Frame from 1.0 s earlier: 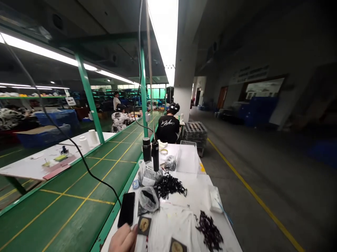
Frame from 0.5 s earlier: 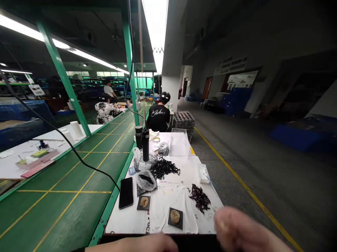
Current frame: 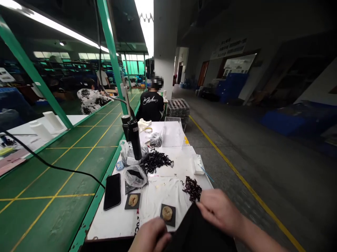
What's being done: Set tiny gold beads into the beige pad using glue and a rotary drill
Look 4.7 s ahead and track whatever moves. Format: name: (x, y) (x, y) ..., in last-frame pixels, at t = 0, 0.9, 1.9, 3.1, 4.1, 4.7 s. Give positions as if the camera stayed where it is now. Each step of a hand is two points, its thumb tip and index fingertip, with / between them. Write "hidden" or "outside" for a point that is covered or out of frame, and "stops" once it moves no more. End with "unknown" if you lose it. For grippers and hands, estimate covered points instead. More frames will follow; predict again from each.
thin blue applicator stick: (207, 176) (207, 176) (207, 176) (207, 176) (207, 170) (207, 168)
small dark plastic part: hidden hidden (185, 189) (170, 212) stops
right hand: (197, 207)/(209, 219) (187, 193)/(186, 188) (185, 190)/(184, 191) (172, 211)/(169, 209) (211, 175)/(211, 172) (213, 170)/(212, 167)

